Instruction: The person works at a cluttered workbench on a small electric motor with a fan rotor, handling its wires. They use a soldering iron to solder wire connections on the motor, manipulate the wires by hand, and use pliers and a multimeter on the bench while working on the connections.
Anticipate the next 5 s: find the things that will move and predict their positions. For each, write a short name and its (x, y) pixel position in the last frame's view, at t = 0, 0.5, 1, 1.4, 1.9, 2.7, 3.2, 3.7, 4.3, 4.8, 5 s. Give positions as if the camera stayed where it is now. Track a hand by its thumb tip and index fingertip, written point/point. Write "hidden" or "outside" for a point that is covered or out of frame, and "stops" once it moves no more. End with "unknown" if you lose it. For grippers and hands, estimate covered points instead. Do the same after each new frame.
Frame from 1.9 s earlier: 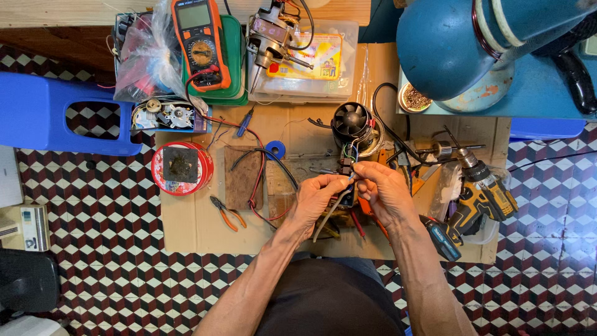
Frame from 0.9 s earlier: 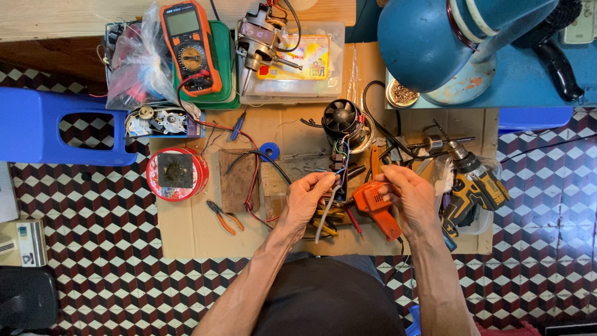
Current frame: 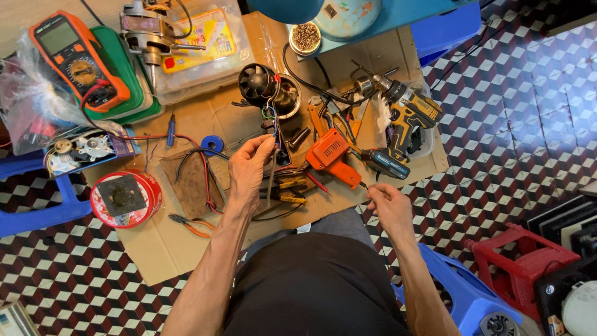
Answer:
black fan motor assembly with wires: (260, 92) (268, 94) (272, 80) (273, 86) (270, 89) (252, 101) (241, 113) (223, 148) stops
small orange-handled cutting pliers: (190, 224) (190, 224) (190, 224) (190, 224) (190, 224) (190, 224) (190, 224) (189, 225) (187, 227) (184, 234) (251, 216)
left hand: (270, 140)/(273, 138) (270, 141)/(274, 136) (269, 136)/(269, 136) (266, 137)/(266, 136) (268, 136)/(271, 134) (272, 134)/(277, 136) (276, 134)/(279, 137) (224, 185)/(227, 175) (177, 215)/(172, 223) (180, 231)/(174, 228) (250, 210)/(248, 199)
right hand: (372, 189)/(368, 188) (348, 135)/(348, 133) (345, 118)/(345, 113) (332, 182)/(327, 180) (343, 181)/(360, 156) (334, 194)/(349, 178) (291, 217)/(295, 203) (295, 200)/(294, 182) (289, 186)/(295, 171) (262, 220)/(265, 199) (253, 230)/(255, 215)

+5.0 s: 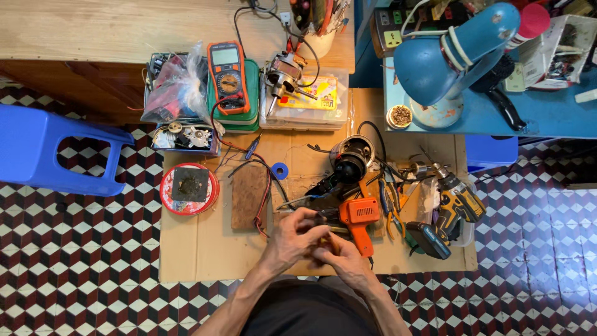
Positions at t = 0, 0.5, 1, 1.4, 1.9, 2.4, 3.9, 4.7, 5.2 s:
black fan motor assembly with wires: (347, 171) (358, 172) (372, 142) (375, 142) (404, 152) stops
small orange-handled cutting pliers: (315, 237) (415, 252) (456, 216) (462, 200) (472, 189) (481, 195) (432, 225) (413, 219) (416, 221)
left hand: (319, 230)/(316, 222) (350, 192)/(340, 181) (391, 153)/(379, 166) (383, 155)/(375, 165) (458, 226)/(437, 208) (445, 221)/(435, 217) (404, 209)/(410, 214) (374, 188)/(380, 200) (355, 187)/(366, 194)
right hand: (315, 250)/(312, 239) (403, 254)/(386, 260) (430, 224)/(421, 235) (438, 209)/(423, 216) (440, 205)/(423, 202) (458, 199)/(437, 197) (420, 234)/(402, 222) (406, 218)/(393, 225) (421, 208)/(394, 208)

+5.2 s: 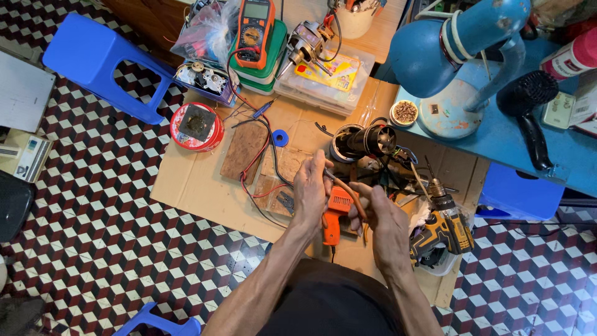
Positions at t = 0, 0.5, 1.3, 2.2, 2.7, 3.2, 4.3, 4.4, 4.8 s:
black fan motor assembly with wires: (379, 143) (379, 143) (379, 143) (379, 143) (379, 143) (381, 134) (358, 125) (357, 128) (344, 144)
small orange-handled cutting pliers: (344, 189) (336, 186) (328, 181) (344, 194) (361, 227) (375, 256) (393, 172) (387, 175) (373, 173)
left hand: (320, 155)/(331, 168) (311, 155)/(323, 169) (307, 153)/(319, 167) (336, 163)/(345, 177) (351, 193)/(355, 202) (380, 162)/(387, 119) (343, 141)/(370, 113) (341, 140)/(362, 106) (343, 146)/(346, 135)
right hand: (375, 194)/(354, 190) (353, 213)/(350, 193) (347, 205)/(343, 187) (347, 203)/(334, 202) (334, 220)/(331, 231) (368, 239)/(357, 237) (386, 169)/(385, 173) (374, 168)/(370, 170) (353, 175)/(358, 167)

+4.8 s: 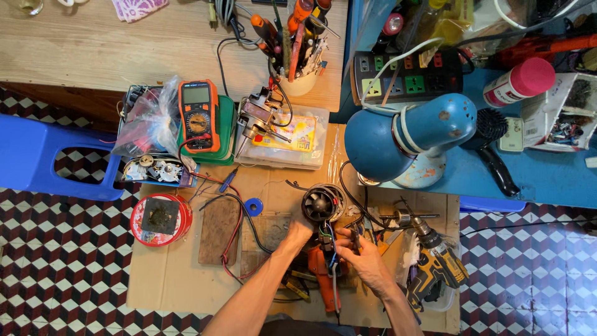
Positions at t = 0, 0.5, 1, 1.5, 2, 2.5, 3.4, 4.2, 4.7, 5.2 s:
black fan motor assembly with wires: (320, 210) (340, 184) (335, 180) (335, 165) (337, 157) (331, 159) (316, 177) (326, 156) stops
small orange-handled cutting pliers: (356, 239) (351, 214) (353, 208) (361, 208) (369, 223) (368, 222) (341, 232) (334, 231) (328, 220) (321, 216)
left hand: (320, 209)/(320, 194) (325, 177)/(327, 161) (320, 181)/(325, 179) (330, 181)/(335, 180) (333, 175)/(331, 165) (321, 170)/(325, 175) (281, 171)/(292, 166) (300, 208)/(296, 195) (304, 200)/(305, 199) (306, 200)/(305, 197)
right hand: (338, 248)/(340, 232) (341, 220)/(342, 204) (342, 211)/(344, 193) (346, 214)/(348, 198) (356, 233)/(355, 222) (354, 234)/(354, 218) (335, 240)/(330, 234) (329, 241)/(322, 237) (322, 229)/(316, 232) (317, 225)/(316, 226)

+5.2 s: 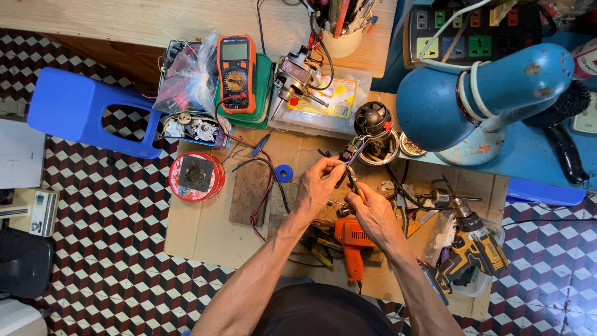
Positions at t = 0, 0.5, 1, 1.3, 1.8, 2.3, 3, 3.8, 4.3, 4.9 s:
small orange-handled cutting pliers: (355, 185) (353, 184) (354, 184) (353, 185) (353, 185) (354, 184) (366, 188) (364, 189) (369, 202) (372, 210)
left hand: (341, 168)/(340, 165) (341, 168)/(340, 168) (342, 170)/(341, 169) (342, 170)/(340, 169) (343, 170)/(341, 168) (345, 171)/(342, 169) (336, 171)/(340, 168) (349, 176)/(341, 169) (348, 175)/(346, 171) (353, 175)/(352, 176)
right hand: (351, 193)/(349, 195) (349, 191)/(347, 191) (347, 189)/(348, 191) (346, 188)/(348, 191) (347, 189)/(351, 192) (346, 183)/(353, 198) (352, 188)/(352, 198) (345, 189)/(348, 191) (367, 208)/(367, 221) (476, 269)/(487, 277)

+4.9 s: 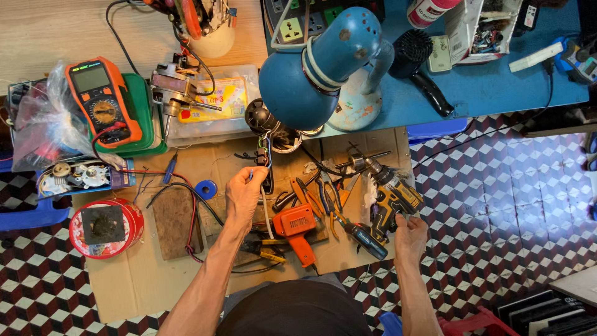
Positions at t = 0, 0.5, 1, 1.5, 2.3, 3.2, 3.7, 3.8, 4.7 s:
orange soldering gun: (295, 225) (295, 225) (294, 220) (391, 254) (354, 172) (355, 174) (358, 173) (358, 173) (335, 190)
right hand: (399, 214)/(410, 217) (328, 230)/(335, 225) (285, 245)/(300, 243) (342, 257)/(352, 243) (327, 185)/(345, 164) (335, 192)/(351, 177) (333, 192)/(354, 172) (334, 189)/(358, 168) (298, 207)/(307, 193)

